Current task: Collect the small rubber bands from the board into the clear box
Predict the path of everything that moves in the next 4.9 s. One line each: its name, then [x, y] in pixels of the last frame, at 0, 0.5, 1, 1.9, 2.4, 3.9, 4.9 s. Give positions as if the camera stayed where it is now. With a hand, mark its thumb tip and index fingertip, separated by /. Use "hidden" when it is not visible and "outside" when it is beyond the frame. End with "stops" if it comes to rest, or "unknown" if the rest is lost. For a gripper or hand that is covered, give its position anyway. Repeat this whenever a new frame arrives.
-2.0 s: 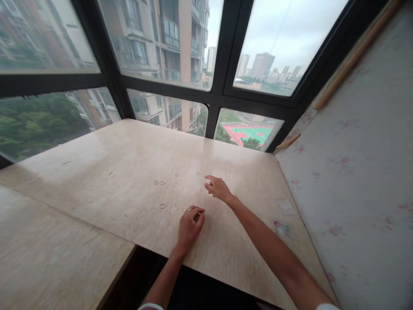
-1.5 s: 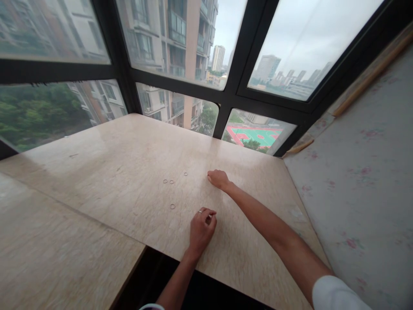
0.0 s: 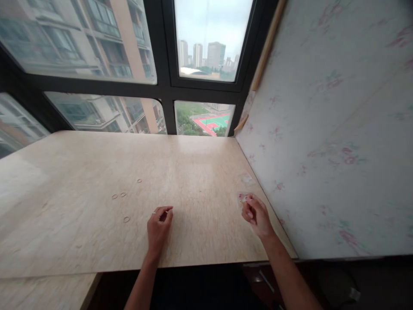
small rubber band: [241, 197] [255, 200] hidden hidden hidden hidden hidden
small rubber band: [127, 220] [127, 220] [127, 220] [127, 220] [125, 222] [237, 196] hidden
left hand: [171, 210]/[173, 208] [172, 210]/[173, 208] [173, 210]/[173, 208] [119, 221]/[122, 221] [122, 224]/[123, 225] [237, 195]/[235, 194] [194, 202]/[197, 200]
right hand: [247, 198]/[249, 204] [255, 200]/[256, 204] [255, 206]/[253, 206] [238, 226]/[238, 221] [239, 224]/[239, 221] [241, 222]/[236, 221] [240, 218]/[236, 218]

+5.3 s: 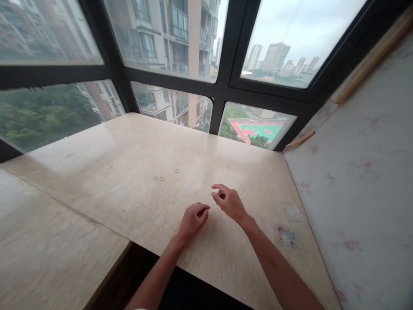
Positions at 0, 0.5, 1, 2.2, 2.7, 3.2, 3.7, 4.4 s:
small rubber band: [177, 171] [176, 170] [180, 175] [266, 217] [303, 240] hidden hidden hidden
left hand: [206, 210]/[211, 210] [204, 209]/[210, 208] [204, 209]/[209, 207] [204, 204]/[206, 201] [206, 204]/[205, 200] [206, 205]/[206, 202] [163, 181]/[163, 179] [154, 177]/[154, 181]
right hand: [213, 193]/[211, 189] [178, 172]/[176, 173] [183, 177]/[181, 178] [270, 218]/[271, 217] [308, 242]/[307, 242] [279, 253]/[275, 251] [264, 253]/[260, 252] [261, 254]/[260, 252]

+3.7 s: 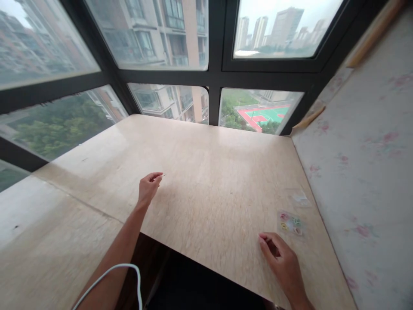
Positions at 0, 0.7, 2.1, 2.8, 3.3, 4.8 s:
small rubber band: [157, 174] [157, 175] [269, 211] hidden hidden hidden
small rubber band: [164, 174] [164, 174] [164, 174] [164, 174] [164, 174] [170, 184]
left hand: [162, 176]/[163, 174] [155, 173]/[156, 177] [271, 208]/[267, 212] [294, 218]/[297, 220] [213, 206]/[215, 203] [181, 199]/[185, 198]
right hand: [262, 240]/[260, 240] [261, 242]/[262, 239] [266, 242]/[260, 239] [266, 244]/[262, 243] [257, 242]/[253, 243] [170, 185]/[169, 185]

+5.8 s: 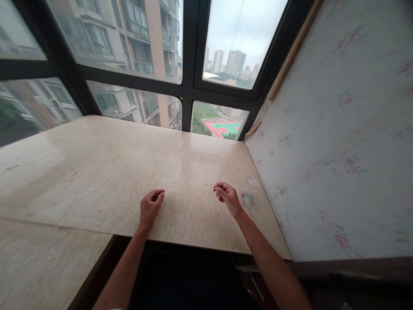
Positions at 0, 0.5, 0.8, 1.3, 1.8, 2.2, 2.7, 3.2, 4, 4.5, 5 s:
small rubber band: [214, 189] [257, 197] hidden hidden hidden hidden hidden hidden hidden hidden hidden
clear plastic lid with white label: [252, 183] [252, 183] [252, 183] [252, 183] [249, 180] [249, 177] [237, 191] [237, 196] [240, 193] [249, 196] [250, 198]
left hand: [164, 193]/[164, 191] [166, 194]/[165, 191] [166, 194]/[164, 191] [167, 195]/[165, 193] [166, 194]/[165, 193] [166, 194]/[166, 192] [224, 203]/[217, 177] [238, 204]/[231, 179] [235, 197]/[227, 179] [247, 201]/[243, 183] [248, 200]/[245, 185]
right hand: [215, 188]/[215, 188] [260, 197]/[257, 197] [263, 200]/[257, 198] [262, 207]/[260, 201] [244, 180]/[248, 174] [255, 169]/[245, 168] [246, 181]/[229, 181] [248, 183]/[232, 183] [246, 198]/[256, 178] [262, 201]/[267, 186] [256, 203]/[261, 188]

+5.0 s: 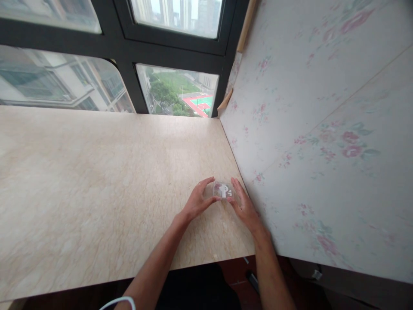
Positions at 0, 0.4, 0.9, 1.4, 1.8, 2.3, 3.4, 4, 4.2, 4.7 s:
clear plastic lid with white label: [223, 190] [223, 190] [223, 190] [224, 190] [223, 190] [220, 190] [221, 190] [219, 196] [217, 200] [214, 208]
right hand: [229, 198]/[234, 179] [228, 198]/[234, 179] [227, 198]/[231, 180] [227, 197]/[231, 179] [226, 197]/[229, 178] [224, 199]/[221, 178] [225, 199]/[218, 179] [225, 201]/[218, 180] [225, 202]/[220, 179] [219, 213]/[219, 194]

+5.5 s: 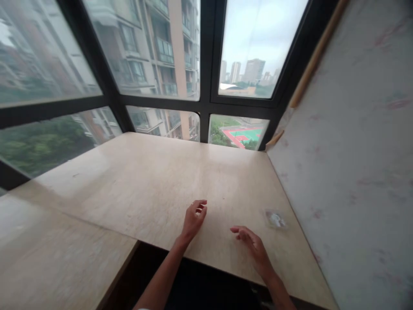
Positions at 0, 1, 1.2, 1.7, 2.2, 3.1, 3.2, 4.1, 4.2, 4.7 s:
left hand: [205, 207]/[207, 203] [186, 211]/[187, 209] [186, 211]/[187, 209] [186, 211]/[187, 208] [186, 210]/[186, 208] [187, 210]/[186, 206] [188, 211]/[186, 207] [189, 212]/[189, 210] [189, 212]/[189, 209] [187, 208]/[188, 205]
right hand: [239, 230]/[231, 228] [225, 219]/[226, 238] [225, 220]/[227, 238] [225, 220]/[229, 236] [230, 215]/[229, 228] [258, 206]/[256, 199] [259, 207]/[255, 201] [252, 215]/[249, 219] [251, 215]/[248, 217] [250, 210]/[247, 208]

